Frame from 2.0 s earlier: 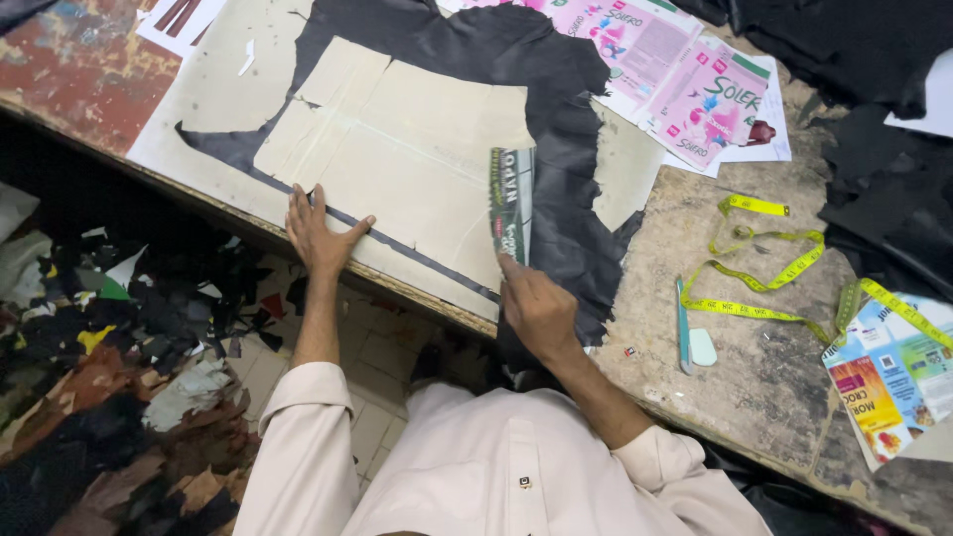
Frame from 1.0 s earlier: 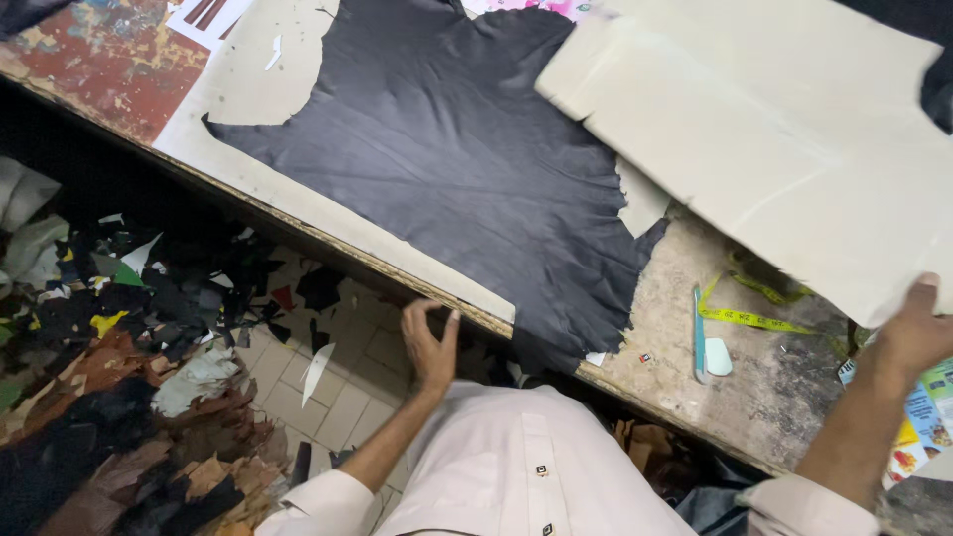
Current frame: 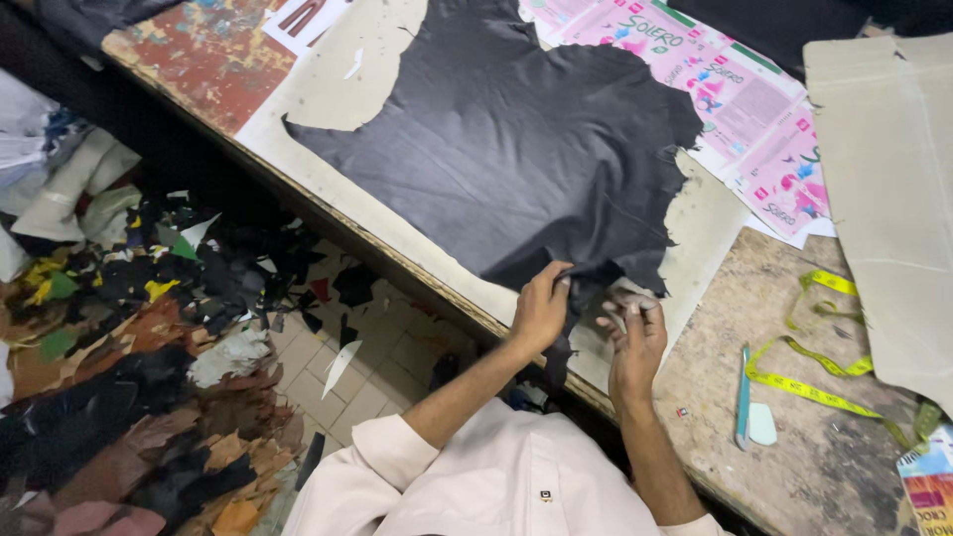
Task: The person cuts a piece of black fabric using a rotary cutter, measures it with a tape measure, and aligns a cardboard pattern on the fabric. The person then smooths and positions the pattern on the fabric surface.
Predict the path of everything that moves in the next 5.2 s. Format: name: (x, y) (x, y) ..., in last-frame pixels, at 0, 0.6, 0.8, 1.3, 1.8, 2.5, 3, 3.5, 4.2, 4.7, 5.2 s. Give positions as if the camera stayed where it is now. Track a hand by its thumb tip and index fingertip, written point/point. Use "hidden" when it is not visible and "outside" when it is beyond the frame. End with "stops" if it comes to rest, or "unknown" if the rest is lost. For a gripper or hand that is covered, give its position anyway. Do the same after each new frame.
black leather piece: (514, 164) (646, 259) (555, 117) (470, 102) (465, 110) (475, 127) (489, 125) (484, 122) (477, 126) (484, 117) (484, 136)
left hand: (572, 280)/(575, 265) (651, 343)/(734, 317) outside (331, 99)/(326, 90) (310, 118)/(299, 104) (351, 71)/(319, 59) (352, 64)/(350, 57) (345, 58)/(345, 49) (428, 135)/(449, 96) (438, 107)/(448, 60) (367, 109)/(367, 66)
right hand: (628, 307)/(619, 302) (712, 236)/(716, 227) (750, 107)/(783, 89) (503, 162)/(542, 137) (629, 327)/(652, 339) (528, 230)/(569, 212) (563, 235)/(612, 223) (565, 246)/(610, 234) (517, 190)/(548, 156) (599, 165)/(642, 146) (586, 298)/(640, 292)

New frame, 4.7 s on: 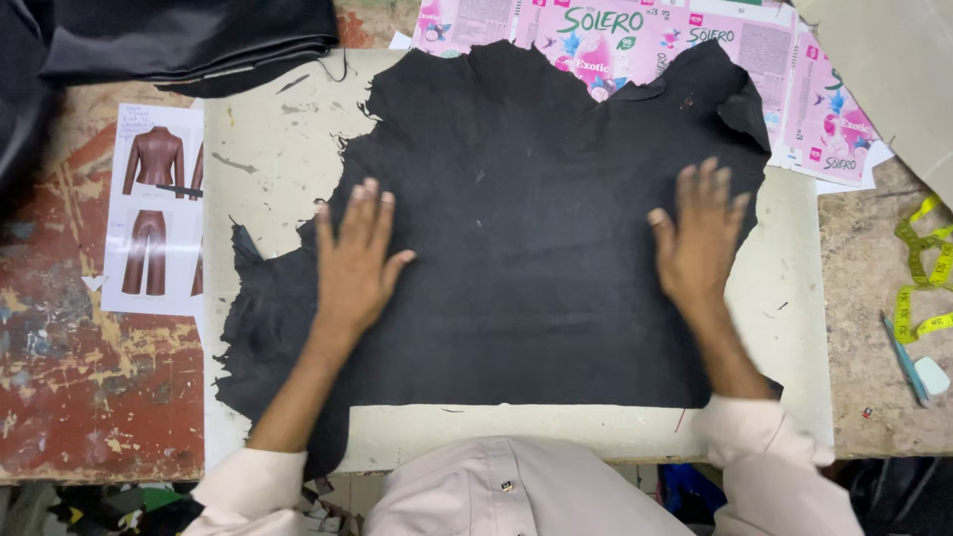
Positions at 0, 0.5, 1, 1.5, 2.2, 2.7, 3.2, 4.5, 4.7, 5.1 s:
cardboard pattern, beige with green printed side: (893, 74) (893, 74) (893, 74) (893, 74) (893, 74) outside hidden (503, 238) (489, 259) (489, 266)
black leather piece: (499, 253) (526, 185) stops
left hand: (418, 260)/(392, 201) (329, 312)/(290, 264) (274, 269)/(232, 225) (465, 404)/(511, 357) (703, 391)/(683, 350) (788, 440)/(780, 393) (928, 367)/(884, 285) (355, 324)/(320, 293) (337, 353)/(302, 326) (346, 349)/(311, 324)
right hand: (645, 220)/(681, 175) (705, 354)/(746, 313) (713, 338)/(758, 303) (782, 389)/(806, 363) (915, 203)/(929, 155) outside unknown

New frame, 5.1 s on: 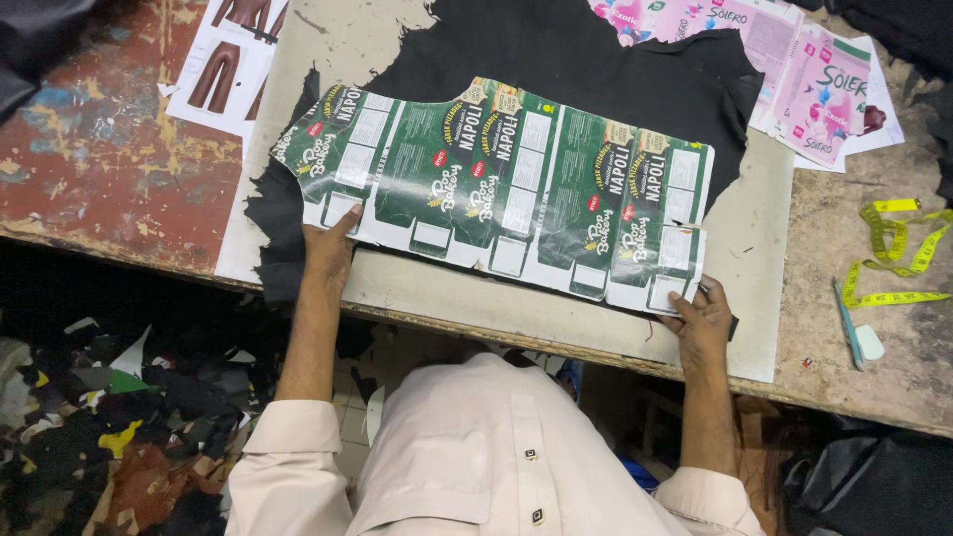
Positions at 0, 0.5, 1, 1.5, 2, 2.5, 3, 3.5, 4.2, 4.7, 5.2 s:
left hand: (361, 211)/(335, 185) (357, 210)/(327, 181) (358, 206)/(327, 179) (305, 166)/(280, 150) (332, 189)/(272, 153) (339, 195)/(285, 155) (339, 195)/(284, 155) (334, 188)/(283, 156) (337, 190)/(277, 157) stops
right hand: (671, 295)/(688, 275) (668, 298)/(700, 266) (670, 294)/(694, 269) (692, 252)/(701, 236) (680, 259)/(700, 232) (677, 261)/(694, 234) (677, 260)/(693, 235) (679, 256)/(693, 231) (678, 253)/(692, 230) (683, 256)/(699, 234) (680, 261)/(711, 234)

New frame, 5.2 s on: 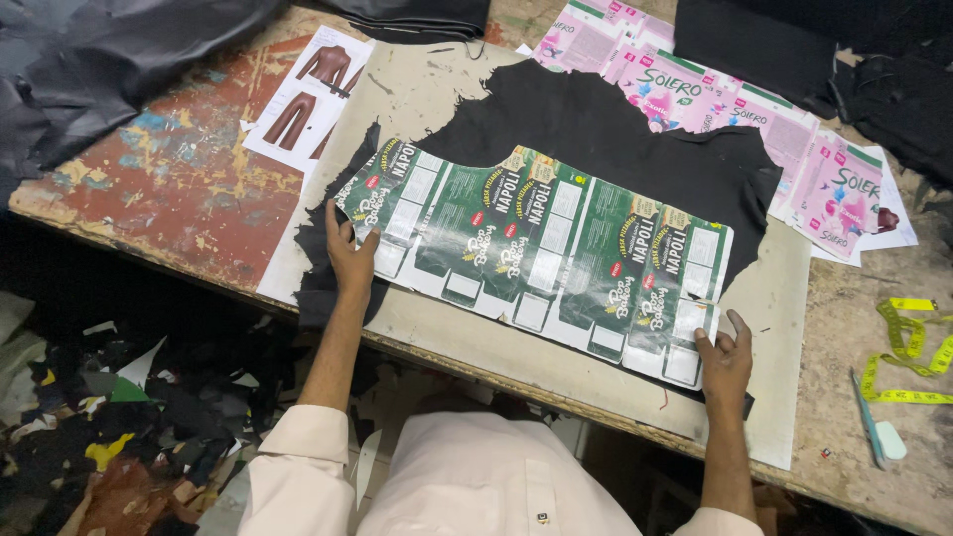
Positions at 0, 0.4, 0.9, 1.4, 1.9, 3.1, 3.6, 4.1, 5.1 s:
cardboard pattern, beige with green printed side: (533, 253) (535, 255) (528, 254) (530, 258) (532, 257) (574, 219) (555, 260) (553, 259) (553, 251)
left hand: (380, 230)/(329, 195) (380, 231)/(327, 195) (375, 235)/(326, 198) (372, 237)/(324, 204) (354, 217)/(308, 193) (341, 156)/(339, 141) (331, 162)/(341, 164) (384, 225)/(358, 183) (388, 194)/(330, 137)
right hand: (698, 333)/(729, 310) (685, 341)/(713, 310) (687, 334)/(709, 306) (687, 318)/(703, 289) (705, 301)/(722, 287) (777, 327)/(773, 312) (722, 363)/(717, 336) (690, 366)/(703, 342) (669, 363)/(684, 340)

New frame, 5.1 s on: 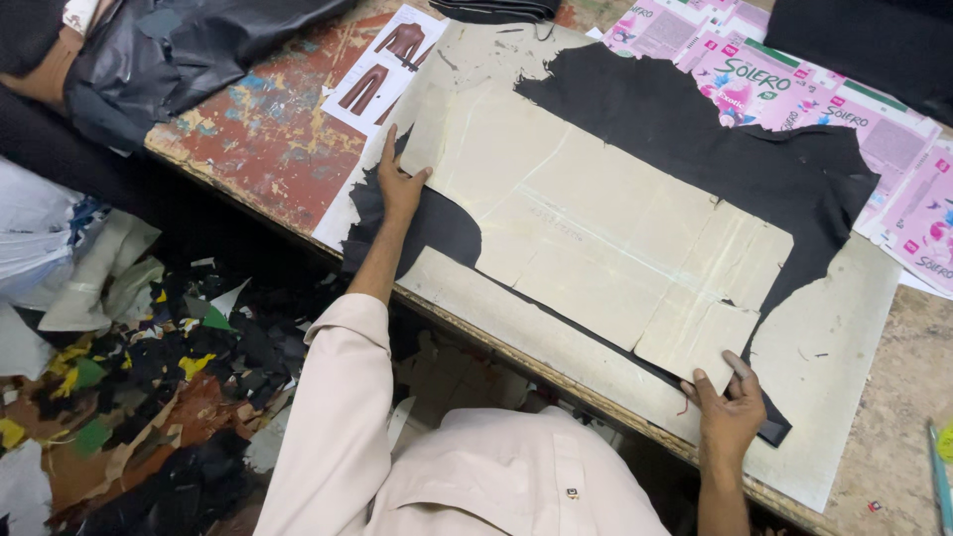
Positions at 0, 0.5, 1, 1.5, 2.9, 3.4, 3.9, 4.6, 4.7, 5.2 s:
cardboard pattern, beige with green printed side: (588, 235) (590, 233) (573, 228) (574, 227) (540, 225) (644, 160) (611, 208) (610, 222) stops
left hand: (436, 162)/(389, 102) (441, 167)/(402, 112) (441, 171)/(406, 116) (436, 164)/(406, 120) (497, 456)/(511, 397) (447, 196)/(410, 175) (419, 183)/(386, 132) (414, 200)/(393, 159) (425, 204)/(418, 170) (432, 207)/(434, 185)
right hand: (699, 373)/(722, 352) (695, 376)/(721, 358) (696, 381)/(732, 365) (677, 359)/(696, 351) (543, 311)/(561, 277) (762, 245)/(803, 220) (659, 257)/(696, 235) (639, 272)/(679, 252) stops

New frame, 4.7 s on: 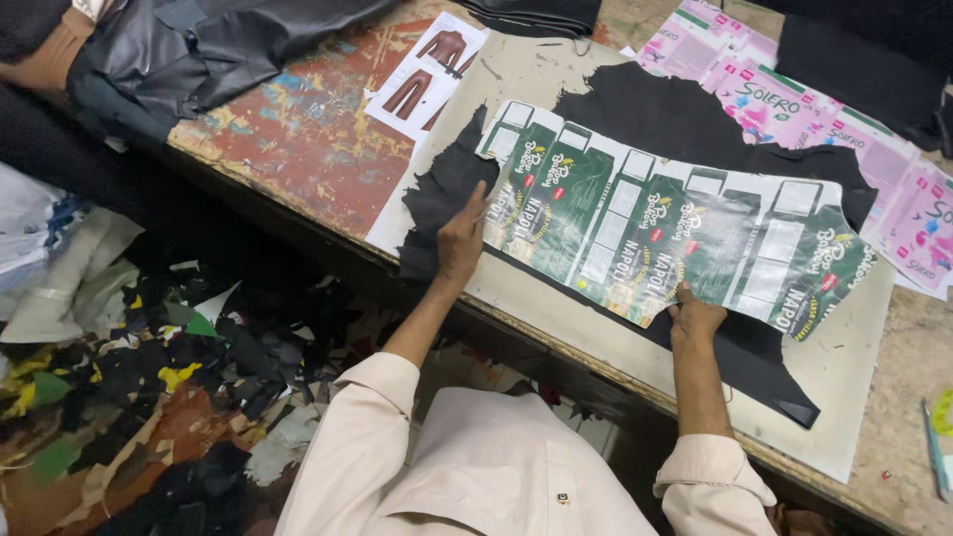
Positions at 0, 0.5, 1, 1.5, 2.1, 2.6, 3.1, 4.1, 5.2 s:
cardboard pattern, beige with green printed side: (663, 231) (664, 231) (646, 224) (612, 222) (611, 226) (609, 231) (611, 232) (621, 235) (618, 224)
left hand: (483, 210)/(483, 178) (493, 214)/(500, 193) (454, 201)/(427, 166) (452, 205)/(427, 169) (447, 207)/(417, 173) (440, 209)/(405, 177) (440, 210)/(407, 176) (451, 221)/(429, 187) (451, 178)/(432, 146)
right hand: (680, 276)/(712, 260) (681, 277)/(709, 262) (670, 271)/(692, 261) (703, 285)/(737, 281) (766, 321)/(792, 308) (754, 332)/(773, 323) (754, 344)/(769, 330) (776, 346)/(796, 332) (517, 251)/(536, 202)

